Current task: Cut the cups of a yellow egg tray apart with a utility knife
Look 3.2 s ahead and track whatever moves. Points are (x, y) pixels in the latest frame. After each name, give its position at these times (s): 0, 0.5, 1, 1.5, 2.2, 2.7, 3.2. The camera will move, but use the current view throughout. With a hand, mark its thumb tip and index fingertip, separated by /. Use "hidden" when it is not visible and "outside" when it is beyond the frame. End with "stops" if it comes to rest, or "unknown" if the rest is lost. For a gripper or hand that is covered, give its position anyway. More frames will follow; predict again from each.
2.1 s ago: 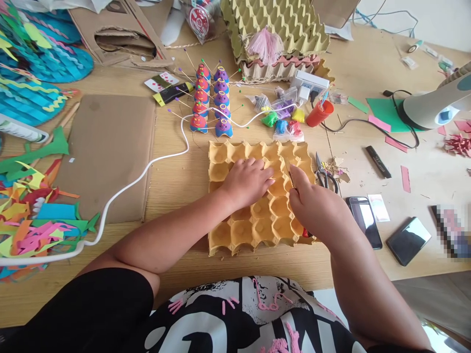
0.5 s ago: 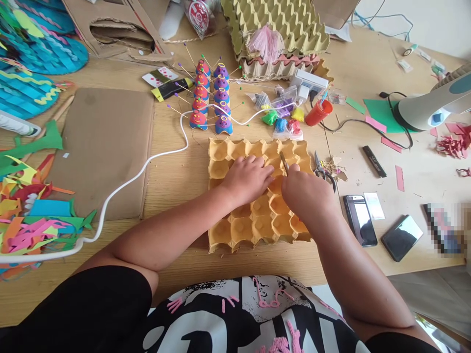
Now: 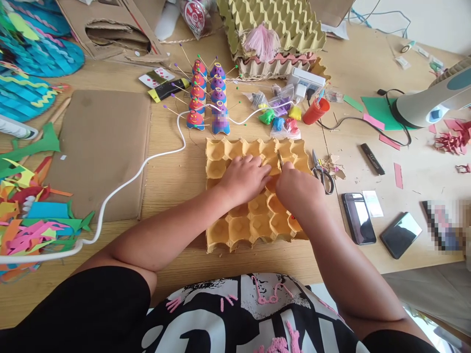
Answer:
red utility knife: (285, 178) (286, 177) (285, 175) (286, 175) (287, 183) (284, 175) (292, 188)
right hand: (287, 179)/(286, 177) (287, 178)/(287, 176) (283, 178)/(286, 173) (285, 177)/(286, 175) (290, 184)/(287, 182) (277, 178)/(283, 169) (290, 187)/(290, 184)

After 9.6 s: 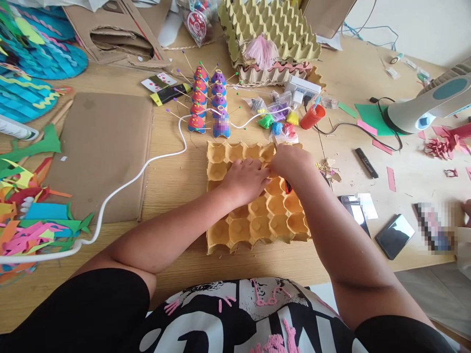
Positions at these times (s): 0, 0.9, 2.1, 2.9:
red utility knife: (283, 170) hidden (291, 177) (290, 178)

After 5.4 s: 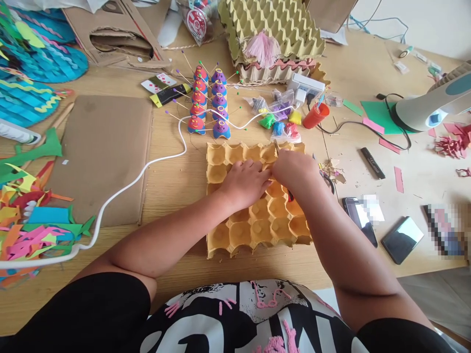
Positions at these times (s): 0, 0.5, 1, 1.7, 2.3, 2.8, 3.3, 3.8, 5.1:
red utility knife: hidden (286, 175) (285, 177) (285, 175) hidden hidden (290, 174) (307, 207) (292, 204)
left hand: (269, 182)/(265, 177) (270, 181)/(265, 177) (269, 181)/(264, 178) (269, 181)/(265, 177) (269, 180)/(266, 177) (269, 180)/(266, 176) (268, 181)/(264, 177) (269, 181)/(265, 175) (271, 203)/(267, 196)

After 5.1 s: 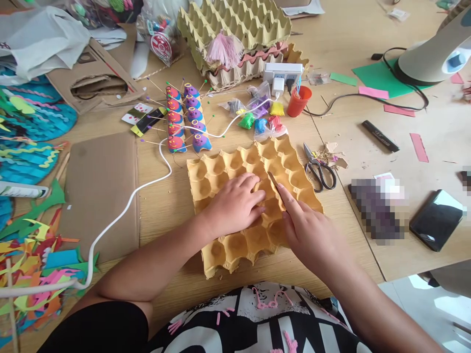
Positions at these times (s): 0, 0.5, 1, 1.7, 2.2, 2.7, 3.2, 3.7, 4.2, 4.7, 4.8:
red utility knife: (285, 204) (282, 198) (283, 200) (285, 201) (282, 196) (281, 195) (284, 200) (283, 201) (291, 206) stops
right hand: (289, 213)/(279, 184) (283, 209)/(276, 179) (281, 204)/(277, 179) (281, 204)/(275, 179) (281, 203)/(276, 178) (280, 201)/(276, 176) (282, 202)/(277, 177) (280, 199)/(276, 176) (289, 204)/(285, 179) (287, 207)/(282, 183) (287, 209)/(282, 185)

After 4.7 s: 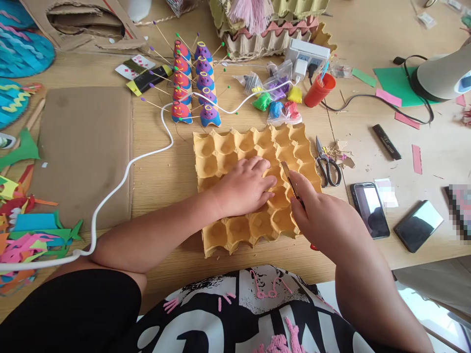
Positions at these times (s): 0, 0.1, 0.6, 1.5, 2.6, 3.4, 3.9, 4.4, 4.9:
right hand: (296, 198)/(293, 174) (296, 199)/(293, 175) (300, 196)/(291, 171) (304, 196)/(290, 167) stops

